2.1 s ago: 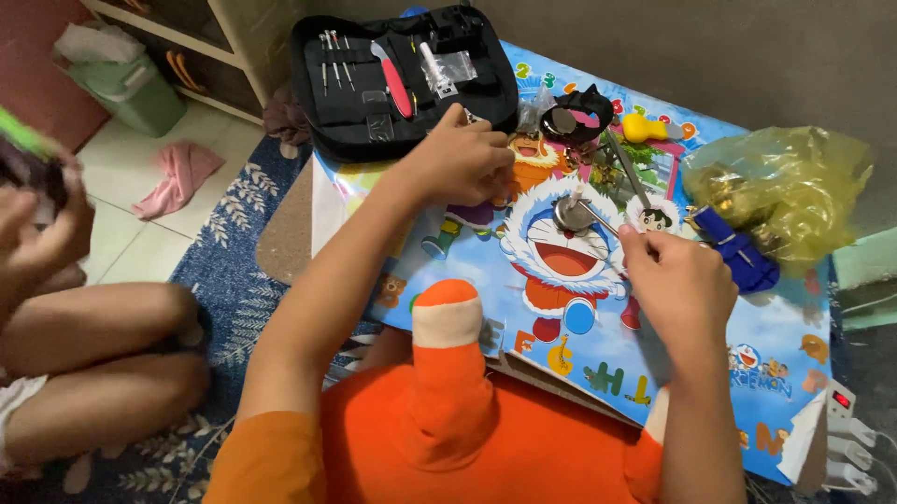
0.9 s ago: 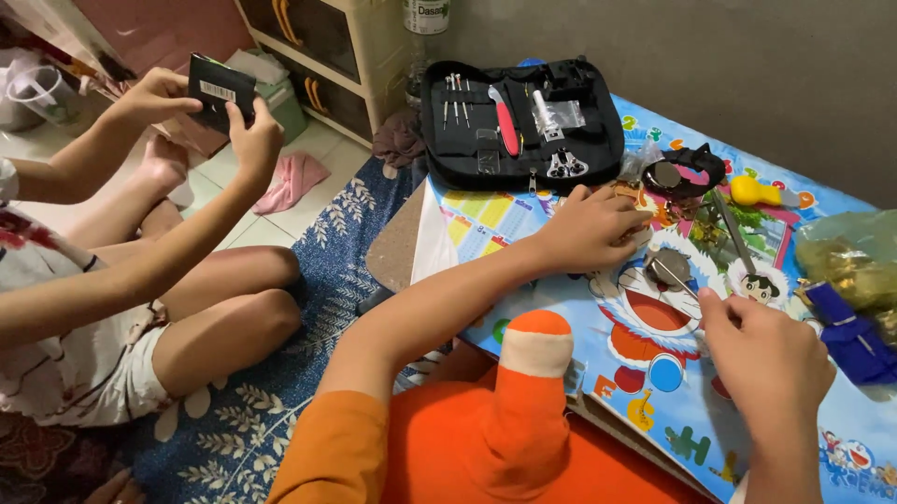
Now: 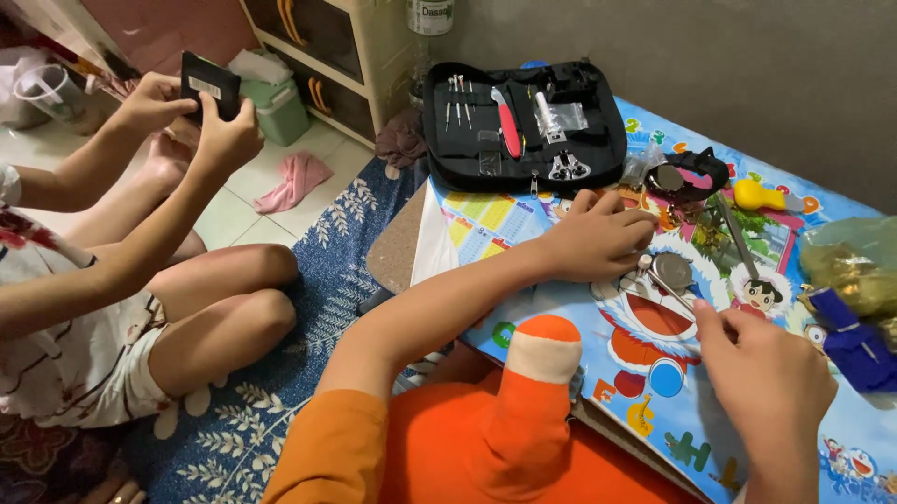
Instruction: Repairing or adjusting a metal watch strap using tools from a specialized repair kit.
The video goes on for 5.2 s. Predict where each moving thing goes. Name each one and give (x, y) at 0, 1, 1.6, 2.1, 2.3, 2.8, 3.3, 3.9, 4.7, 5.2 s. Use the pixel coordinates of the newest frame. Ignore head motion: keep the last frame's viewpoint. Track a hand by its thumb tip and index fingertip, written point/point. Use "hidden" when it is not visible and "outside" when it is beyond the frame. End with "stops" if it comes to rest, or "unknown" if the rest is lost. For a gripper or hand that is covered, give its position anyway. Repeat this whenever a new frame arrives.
metal tweezers with a cotton wad: (673, 291) (705, 294) (708, 299) (739, 284) (714, 289) (698, 294) (679, 295) (679, 307) stops
left hand: (634, 257)/(636, 244) (646, 297)/(670, 259) (626, 279)/(684, 230) (628, 273)/(675, 242) (625, 266)/(670, 243) (638, 258)/(649, 241) (640, 264)/(645, 248) (639, 259)/(642, 254) (631, 268)/(644, 258) (632, 268)/(642, 258)
right hand: (707, 305)/(722, 342) (743, 311)/(749, 343) (744, 319)/(741, 368) (769, 309)/(755, 341) (754, 314)/(755, 342) (737, 303)/(738, 333) (710, 311)/(726, 360) (713, 318)/(728, 368) (714, 322)/(721, 372) (716, 317)/(729, 354)

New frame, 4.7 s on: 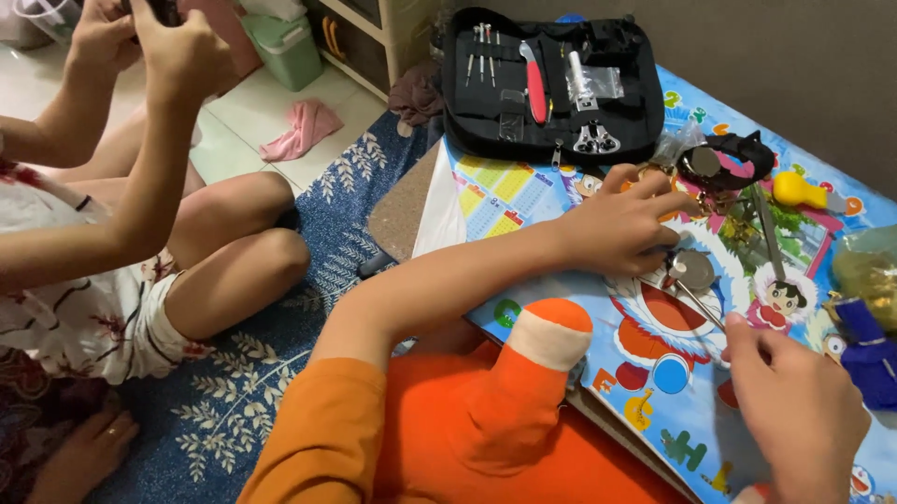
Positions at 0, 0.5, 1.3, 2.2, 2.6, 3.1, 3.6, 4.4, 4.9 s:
metal tweezers with a cotton wad: (702, 304) (701, 297) (747, 283) (740, 297) (742, 293) (737, 298) (765, 291) (745, 292) (810, 292)
left hand: (655, 255)/(670, 245) (656, 255)/(668, 245) (680, 278)/(682, 233) (657, 227)/(670, 201) (660, 221)/(651, 219) (658, 226)/(668, 211) (662, 220)/(680, 191) (686, 299)/(714, 245) (698, 296)/(703, 237)
right hand: (739, 320)/(738, 372) (742, 316)/(749, 354) (780, 314)/(788, 351) (770, 324)/(778, 349) (773, 318)/(777, 344) (773, 325)/(772, 350) (799, 327)/(795, 356) (769, 313)/(765, 352) (805, 304)/(848, 315)

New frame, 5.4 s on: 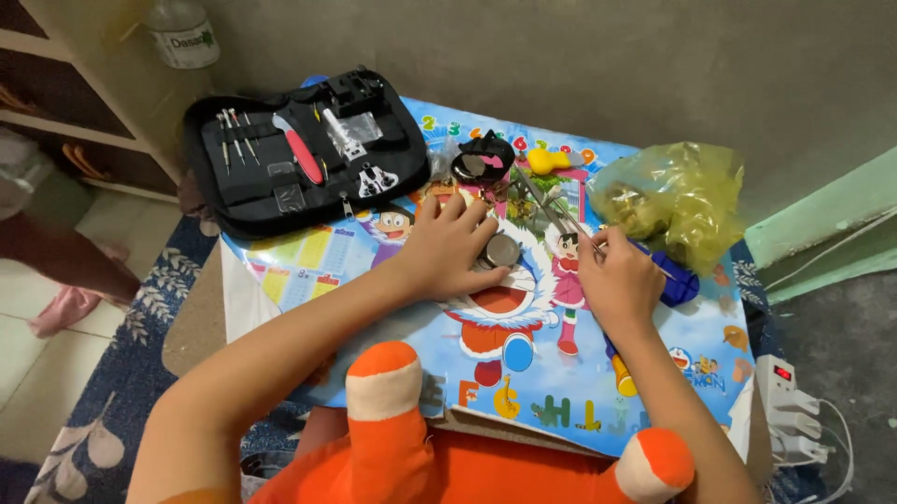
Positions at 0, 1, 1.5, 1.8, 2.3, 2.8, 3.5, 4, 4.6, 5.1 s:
metal tweezers with a cotton wad: (579, 231) (567, 215) (520, 256) (528, 251) (520, 256) (524, 259) (532, 261) (533, 266) (526, 265) (529, 272)
left hand: (507, 271)/(483, 231) (502, 267)/(486, 230) (492, 263)/(482, 199) (492, 261)/(477, 217) (475, 262)/(477, 208) (475, 266)/(477, 218) (482, 269)/(486, 231) (484, 267)/(493, 232) (491, 265)/(482, 231) (494, 274)/(483, 239)
right hand: (584, 238)/(599, 247) (578, 236)/(582, 222) (535, 262)/(531, 254) (542, 264)/(544, 246) (536, 266)/(536, 260) (541, 267)/(543, 268) (539, 267)/(546, 252) (540, 265)/(544, 261) (533, 268)/(553, 279) (535, 274)/(555, 283)

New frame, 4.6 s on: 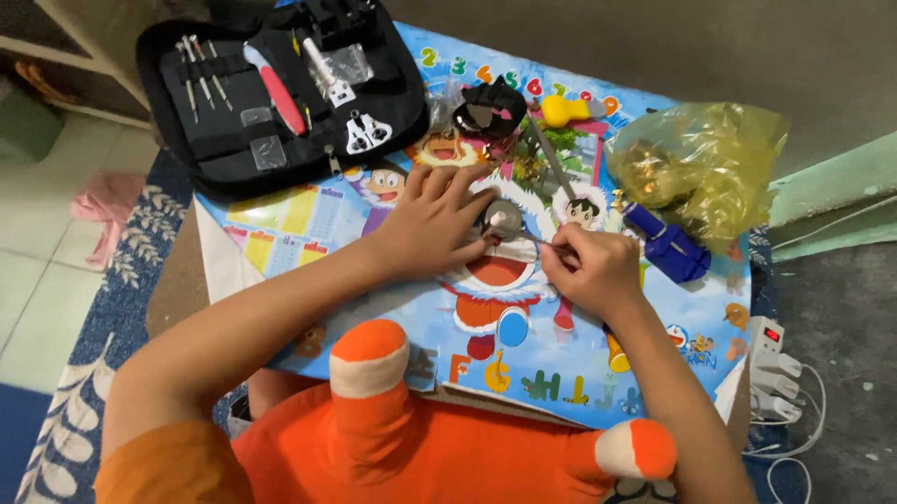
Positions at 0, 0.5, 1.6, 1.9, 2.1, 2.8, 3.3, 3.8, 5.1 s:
metal tweezers with a cotton wad: (534, 239) (538, 248) (547, 233) (552, 245) (547, 247) (559, 240) (546, 242) (549, 247) (551, 231)
right hand: (543, 243)/(563, 255) (544, 250)/(566, 260) (563, 248)/(575, 244) (561, 255)/(576, 263) (561, 256)/(575, 263) (570, 251)/(581, 262) (562, 252)/(575, 261) (558, 256)/(572, 267) (564, 253)/(582, 256)

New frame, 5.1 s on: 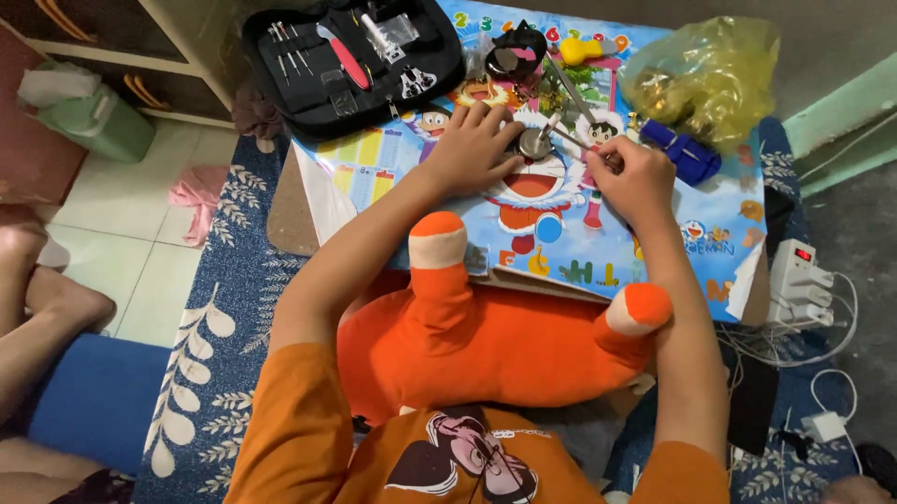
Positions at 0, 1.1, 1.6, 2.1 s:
metal tweezers with a cotton wad: (573, 139) (576, 139) (562, 153) (599, 115)
right hand: (586, 157)/(602, 158) (593, 157)/(607, 160) (576, 165)/(588, 167) (609, 131)/(614, 139)

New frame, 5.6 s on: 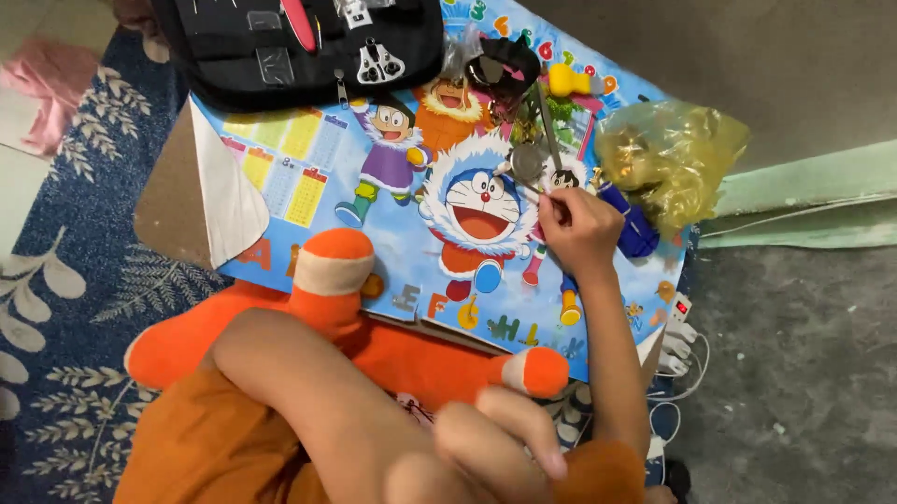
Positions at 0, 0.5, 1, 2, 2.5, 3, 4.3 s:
metal tweezers with a cotton wad: (528, 185) (525, 197) (524, 185) (568, 190) (573, 187) (560, 194) (566, 186)
right hand: (540, 193)/(551, 203) (536, 200)/(548, 211) (540, 190)/(548, 199) (579, 197)/(589, 211) (585, 194)/(593, 208) (577, 194)/(587, 209) (577, 190)/(592, 207)

